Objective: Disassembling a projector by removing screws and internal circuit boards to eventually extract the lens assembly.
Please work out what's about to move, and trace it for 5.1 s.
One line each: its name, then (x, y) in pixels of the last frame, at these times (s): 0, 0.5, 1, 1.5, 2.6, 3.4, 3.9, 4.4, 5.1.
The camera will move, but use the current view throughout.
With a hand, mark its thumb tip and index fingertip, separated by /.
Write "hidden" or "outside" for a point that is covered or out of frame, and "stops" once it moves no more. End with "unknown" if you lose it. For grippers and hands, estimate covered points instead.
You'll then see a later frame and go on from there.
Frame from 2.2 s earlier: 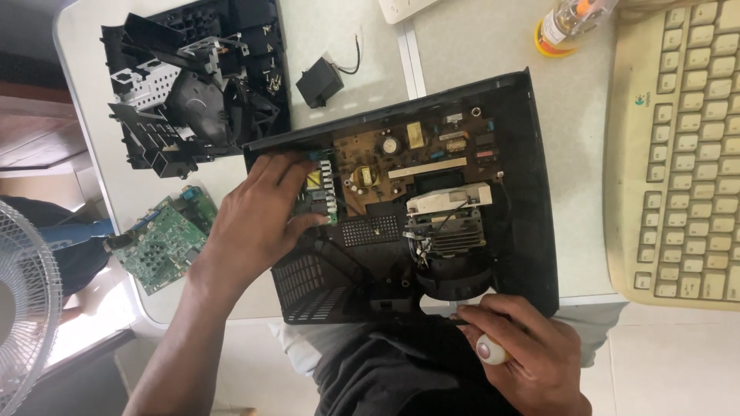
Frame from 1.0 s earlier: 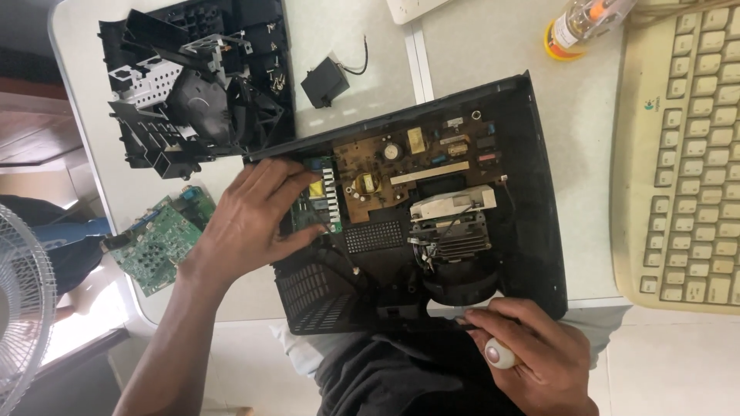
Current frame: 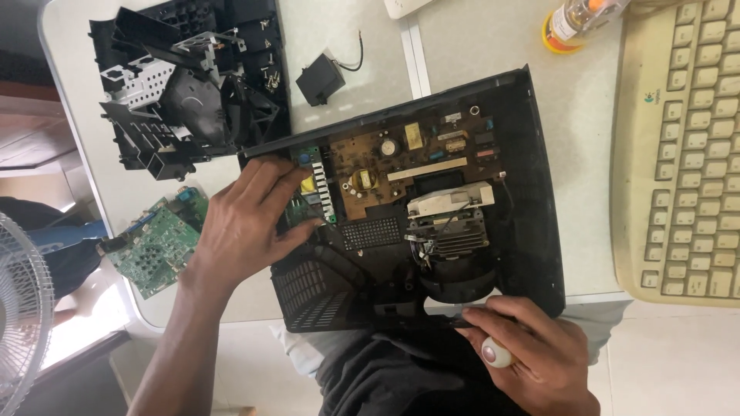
yellow and white screwdriver: (495, 351) (494, 351) (494, 352) (493, 354) (494, 354) (485, 279) (478, 221) (452, 146) (446, 138)

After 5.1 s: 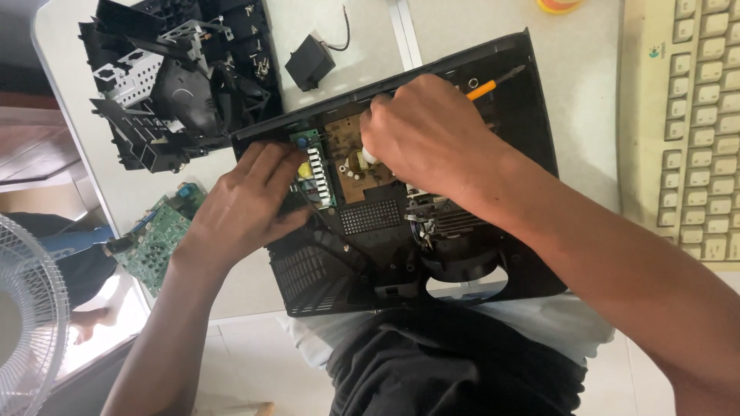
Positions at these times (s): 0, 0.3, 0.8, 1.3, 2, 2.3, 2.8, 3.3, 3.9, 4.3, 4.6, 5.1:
left hand: (301, 206)/(300, 149) (307, 205)/(301, 154) (311, 205)/(300, 149) (315, 206)/(302, 151) (309, 206)/(300, 151) (311, 207)/(302, 155) (313, 206)/(299, 156) (318, 204)/(301, 157) (313, 209)/(301, 163) (314, 209)/(301, 158) (316, 208)/(304, 158) (320, 206)/(307, 158)

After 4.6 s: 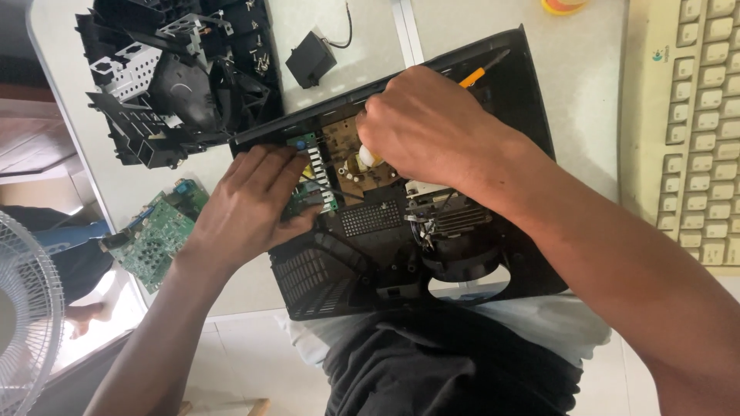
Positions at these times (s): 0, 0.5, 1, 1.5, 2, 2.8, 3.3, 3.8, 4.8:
black projector base housing with lens assembly: (401, 183) (401, 182) (403, 179) (402, 177) (402, 174) (407, 178) (397, 179) (396, 193) (407, 211)
yellow and white screwdriver: (432, 104) (432, 104) (432, 103) (436, 100) (436, 97) (437, 98) (473, 170) (564, 290) (202, 2)
small green circuit board with yellow transformer: (309, 176) (312, 171) (313, 169) (311, 168) (312, 164) (312, 169) (302, 193) stops
left hand: (313, 204)/(301, 154) (317, 202)/(304, 154) (317, 201)/(308, 154) (315, 201)/(307, 150) (318, 198)/(304, 151) (318, 198)/(302, 151) (305, 224)/(277, 186) (273, 269)/(266, 238) (261, 262)/(266, 243)
right hand: (394, 127)/(405, 139) (395, 129)/(405, 141) (396, 129)/(406, 138) (403, 124)/(408, 132) (399, 119)/(408, 128) (404, 125)/(398, 121) (458, 177)/(449, 156) (526, 263)/(540, 225) outside

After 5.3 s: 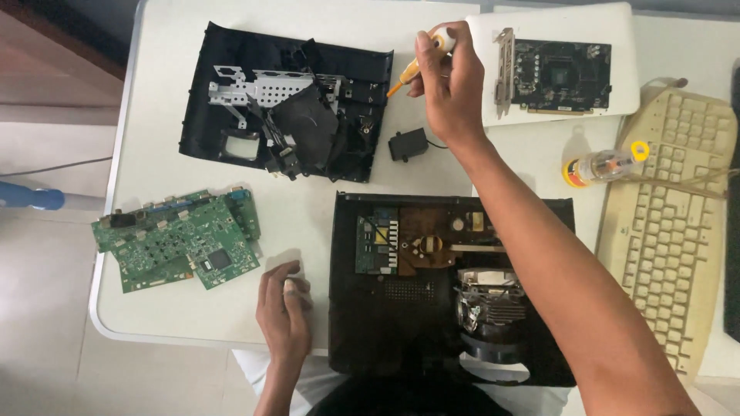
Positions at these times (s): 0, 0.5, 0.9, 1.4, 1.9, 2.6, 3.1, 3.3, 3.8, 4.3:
yellow and white screwdriver: (419, 64) (408, 73) (409, 75) (408, 73) (408, 75) (407, 69) (405, 70) (405, 75) (399, 84) (399, 84)
left hand: (289, 287)/(297, 266) (420, 334)/(418, 290) (494, 317)/(483, 295) (479, 308)/(460, 300) (466, 323)/(448, 312) stops
right hand: (421, 43)/(426, 45) (389, 72)/(408, 60) (396, 70)/(412, 61) (397, 63)/(411, 54) (414, 58)/(418, 61) (408, 57)/(420, 50) (399, 61)/(410, 43) (401, 61)/(408, 42) (396, 66)/(406, 63) (395, 65)/(401, 53)

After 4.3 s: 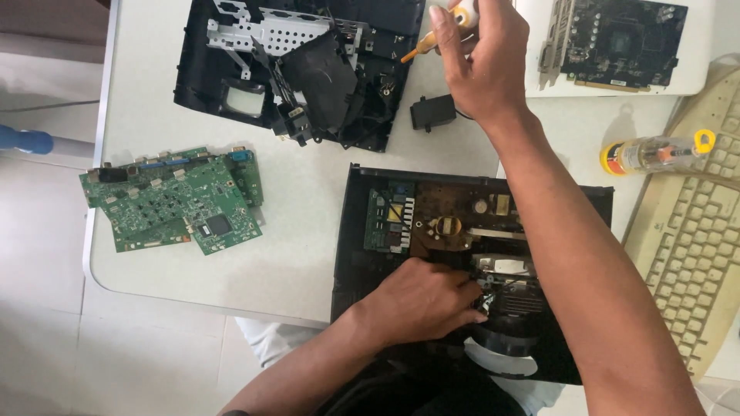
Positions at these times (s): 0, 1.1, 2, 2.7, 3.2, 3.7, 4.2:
yellow and white screwdriver: (437, 36) (462, 27) (490, 19) (473, 39) (444, 54) (435, 59) (441, 55)
black projector cover with metal bracket: (298, 65) (298, 65) (303, 42) (293, 41) (294, 39) (292, 40) (309, 49)
left hand: (479, 314)/(462, 296) (382, 119)/(388, 100) (378, 52)/(390, 38) (334, 108)/(353, 65) (335, 107)/(329, 107) (325, 110)/(323, 109) (348, 98)/(355, 82)
right hand: (436, 10)/outside (458, 2)/(469, 3) outside (466, 14)/(473, 16) (430, 45)/(448, 37) (417, 58)/(438, 45) (433, 39)/(446, 33)

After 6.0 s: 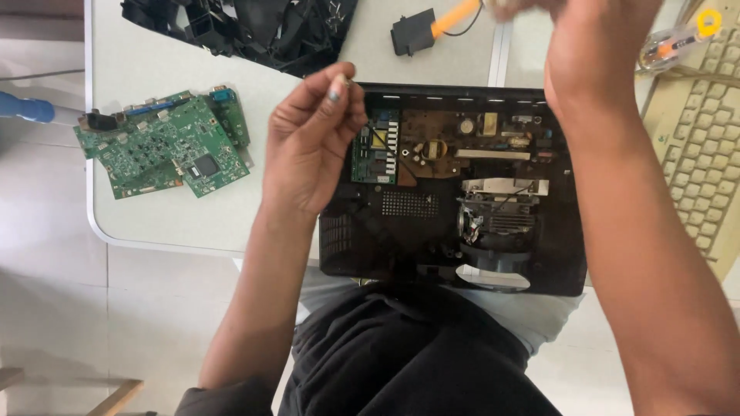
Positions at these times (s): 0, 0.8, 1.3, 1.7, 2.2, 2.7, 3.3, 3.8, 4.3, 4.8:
yellow and white screwdriver: hidden (522, 95) (516, 96) (499, 109) (508, 106) (480, 115) (441, 115) (420, 113) stops
small silver screw: (346, 80) (397, 131) (405, 133) (401, 132) (401, 130) (404, 128) (384, 129) (372, 127) (377, 128) (379, 126)
left hand: (341, 93)/(346, 72) (383, 140)/(396, 123) (390, 143)/(398, 126) (386, 137)/(397, 124) (376, 130)/(398, 117) (403, 193)/(398, 150) (429, 222)/(401, 173) (439, 235)/(404, 177) stops

